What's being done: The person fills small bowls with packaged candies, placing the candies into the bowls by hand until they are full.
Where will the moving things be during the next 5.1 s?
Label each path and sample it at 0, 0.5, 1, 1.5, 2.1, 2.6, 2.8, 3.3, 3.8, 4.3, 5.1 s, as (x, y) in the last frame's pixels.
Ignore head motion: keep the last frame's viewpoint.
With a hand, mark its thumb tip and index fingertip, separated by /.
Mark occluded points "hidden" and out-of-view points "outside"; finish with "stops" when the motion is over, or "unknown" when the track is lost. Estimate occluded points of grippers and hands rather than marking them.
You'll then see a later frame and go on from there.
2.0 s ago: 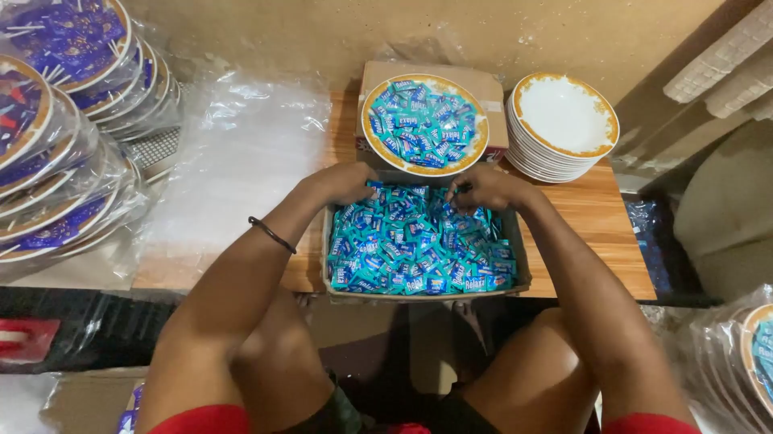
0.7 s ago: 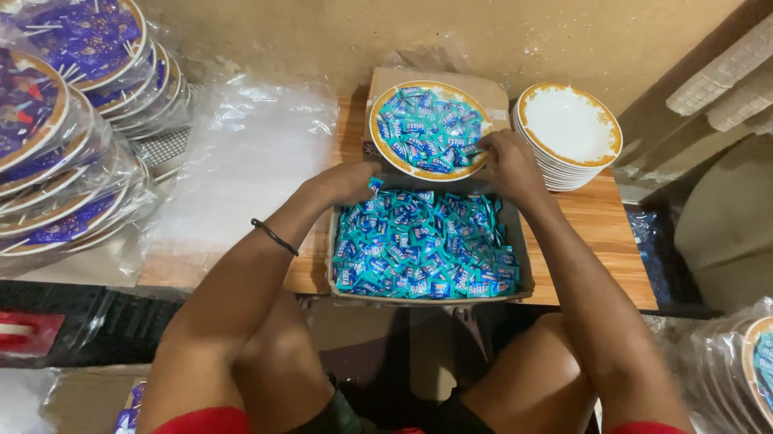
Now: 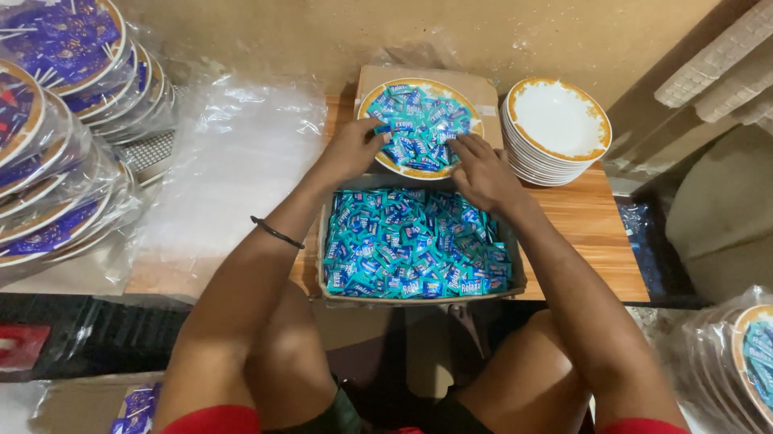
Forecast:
gold-rimmed white bowl of teal candies: (420, 128) (420, 129) (421, 130) (423, 126) (431, 124) (436, 114) (437, 111) (439, 113) (440, 118) (437, 119) (430, 116)
clear plastic bag: (417, 57) (417, 57) (417, 57) (417, 57) (422, 65) (424, 67) (422, 70) (429, 77) (439, 116) (438, 110) (429, 118)
teal and blue wrapped candy: (382, 130) (392, 149) hidden hidden hidden hidden hidden hidden hidden hidden hidden
left hand: (387, 140)/(388, 136) (390, 158)/(390, 152) (383, 152)/(387, 139) (359, 139)/(370, 128) (371, 147)/(367, 137) (380, 161)/(380, 164) (372, 167)/(369, 167) (382, 153)/(376, 151) (392, 190)/(381, 197) (379, 175)/(370, 176) (376, 194)/(365, 200)
right hand: (460, 170)/(451, 143) (458, 170)/(449, 144) (436, 180)/(447, 144) (437, 179)/(446, 144) (453, 178)/(459, 155) (436, 162)/(446, 151) (434, 161)/(445, 148) (456, 164)/(456, 152) (431, 164)/(442, 162) (453, 169)/(458, 159) (442, 167)/(448, 157)

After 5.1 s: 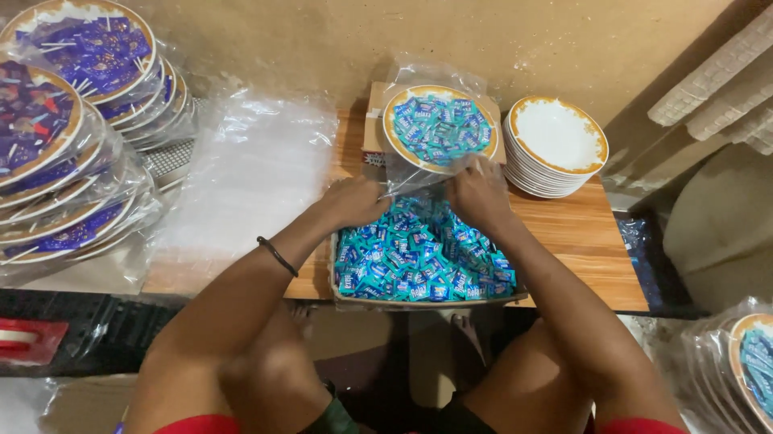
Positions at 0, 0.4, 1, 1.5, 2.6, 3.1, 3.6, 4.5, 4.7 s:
gold-rimmed white bowl of teal candies: (440, 129) (445, 124) (442, 120) (434, 119) (434, 124) (433, 124) (432, 133) (464, 144) (530, 128)
clear plastic bag: (438, 130) (441, 138) (438, 141) (434, 146) (429, 153) (429, 147) (431, 137) (464, 139) (528, 122)
left hand: (387, 200)/(375, 206) (396, 231)/(383, 237) (404, 235)/(390, 242) (384, 232)/(367, 229) (376, 166)/(371, 170) (364, 165)/(363, 167) (366, 159)/(365, 158) (405, 167)/(378, 148) (431, 161)/(422, 129)
right hand: (450, 177)/(455, 167) (455, 167)/(456, 161) (455, 169)/(461, 163) (453, 187)/(466, 172) (477, 175)/(479, 190) (471, 179)/(469, 183) (477, 167)/(474, 168) (491, 180)/(491, 152) (535, 180)/(538, 141)

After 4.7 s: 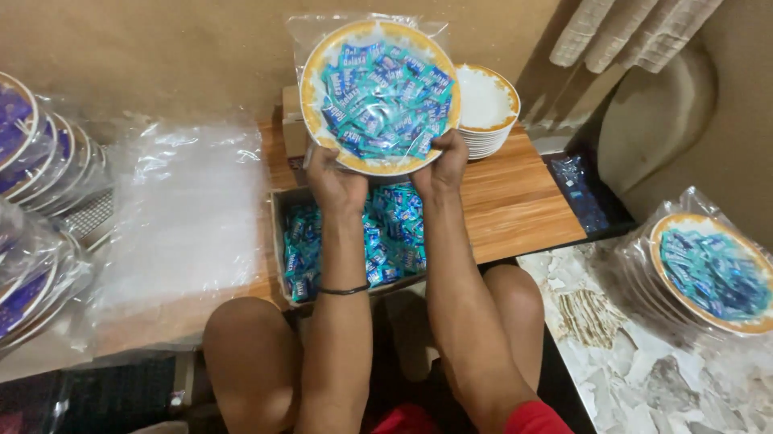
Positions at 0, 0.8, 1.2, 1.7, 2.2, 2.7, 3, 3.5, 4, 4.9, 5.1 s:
gold-rimmed white bowl of teal candies: (379, 98) (659, 137) (686, 175) (689, 162) (719, 203) stops
clear plastic bag: (377, 93) (658, 131) (689, 172) (692, 159) (717, 199) stops
gold-rimmed white bowl: (483, 98) (483, 98) (483, 98) (483, 98) (483, 98) (483, 78) (464, 76) (456, 56) (315, 114) (349, 116) (349, 116)
clear plastic bag: hidden hidden hidden hidden hidden hidden hidden hidden (151, 230) (151, 230) (174, 201)
left hand: (334, 151)/(321, 123) (562, 120)/(543, 112) (590, 158)/(573, 133) (598, 166)/(603, 147) (579, 138)/(565, 130) (445, 108)/(419, 85) (431, 110)/(412, 83) (407, 86)/(380, 72) (273, 133)/(262, 111) (153, 246)/(139, 238) (173, 243)/(154, 235)
right hand: (439, 144)/(433, 108) (676, 186)/(666, 167) (683, 223)/(705, 210) (684, 211)/(691, 199) (725, 178)/(734, 170) (490, 114)/(508, 109) (487, 114)/(502, 99) (484, 87)/(499, 70) (363, 118)/(370, 106) (221, 203)/(209, 189) (224, 265)/(210, 238)

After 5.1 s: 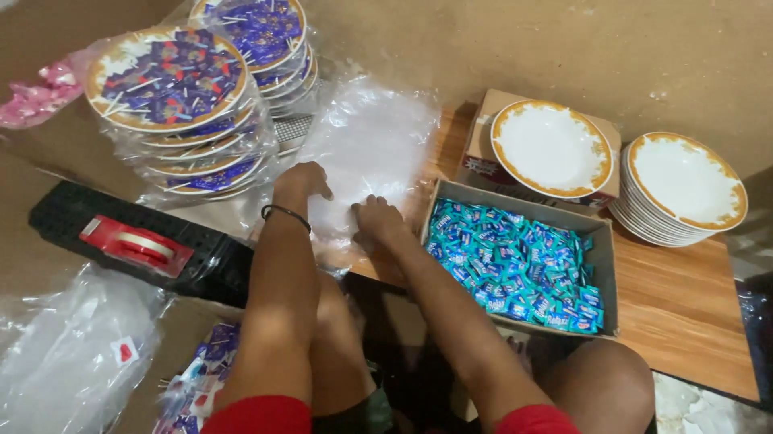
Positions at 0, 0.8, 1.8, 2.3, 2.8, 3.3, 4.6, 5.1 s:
gold-rimmed white bowl: (551, 148) (551, 148) (551, 148) (551, 148) (551, 148) (551, 148) (583, 182) (582, 179)
clear plastic bag: (360, 169) (450, 162) (533, 198) (559, 163) (684, 80) (590, 97) (548, 111) (516, 99)
left hand: (329, 198)/(318, 183) (427, 119)/(435, 110) (541, 150)/(536, 133) (470, 114)/(469, 111) unknown
right hand: (355, 238)/(356, 210) (520, 130)/(511, 114) (565, 146)/(561, 148) (635, 155)/(624, 152) outside (627, 171)/(638, 174) (593, 185)/(603, 194) (582, 197)/(585, 195)

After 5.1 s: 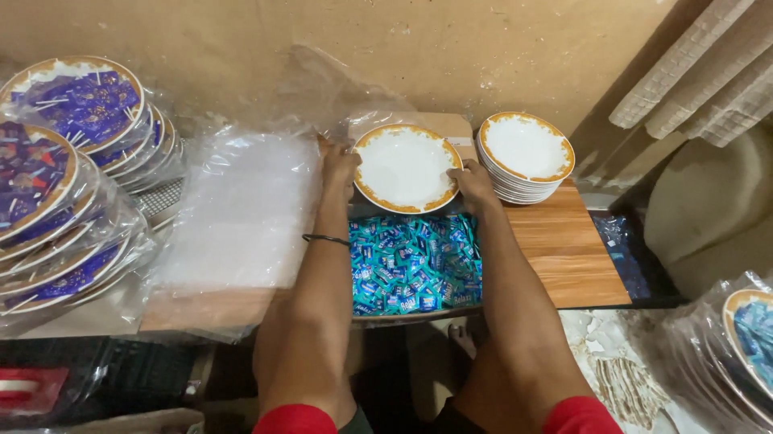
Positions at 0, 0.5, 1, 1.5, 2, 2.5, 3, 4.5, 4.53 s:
gold-rimmed white bowl: (407, 169) (407, 171) (412, 164) (405, 164) (411, 173) (412, 164) (425, 159) (406, 163) (407, 164)
clear plastic bag: (350, 102) (346, 98) (352, 92) (369, 102) (401, 101) (401, 101) (413, 100) (402, 110) (400, 112)
left hand: (361, 158)/(352, 146) (357, 146)/(332, 132) (373, 166)/(349, 128) (362, 150)/(352, 147) (370, 146)/(366, 147) (363, 151)/(358, 150) (368, 154)/(359, 150) (351, 158)/(345, 147) (350, 158)/(344, 148)
right hand: (447, 171)/(450, 167) (449, 177)/(455, 175) (454, 177)/(460, 178) (447, 172)/(446, 179) (461, 164)/(463, 175) (453, 172)/(460, 170) (462, 173)/(469, 176) (462, 169)/(459, 169) (462, 170)/(459, 170)

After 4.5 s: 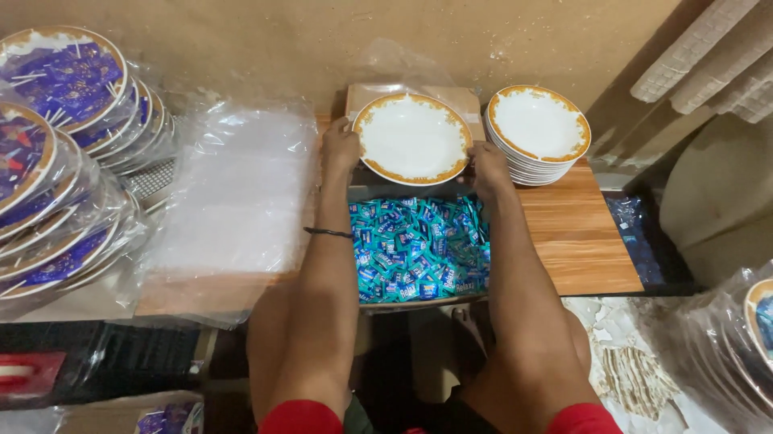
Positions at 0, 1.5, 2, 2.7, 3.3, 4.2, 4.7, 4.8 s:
teal and blue wrapped candies: hidden hidden hidden hidden (440, 208) (431, 210) (424, 164) (417, 169)
left hand: (352, 132)/(345, 122) (354, 111)/(335, 99) (374, 226)/(361, 213) (377, 220)/(384, 204) (390, 218)/(392, 212) (384, 223)/(387, 212) (375, 226)/(380, 212) (375, 224)/(379, 212)
right hand: (470, 145)/(468, 145) (470, 155)/(472, 144) (454, 225)/(463, 210) (432, 224)/(415, 209) (445, 226)/(431, 209) (436, 221)/(429, 220) (447, 165)/(434, 139) (444, 164)/(429, 148)

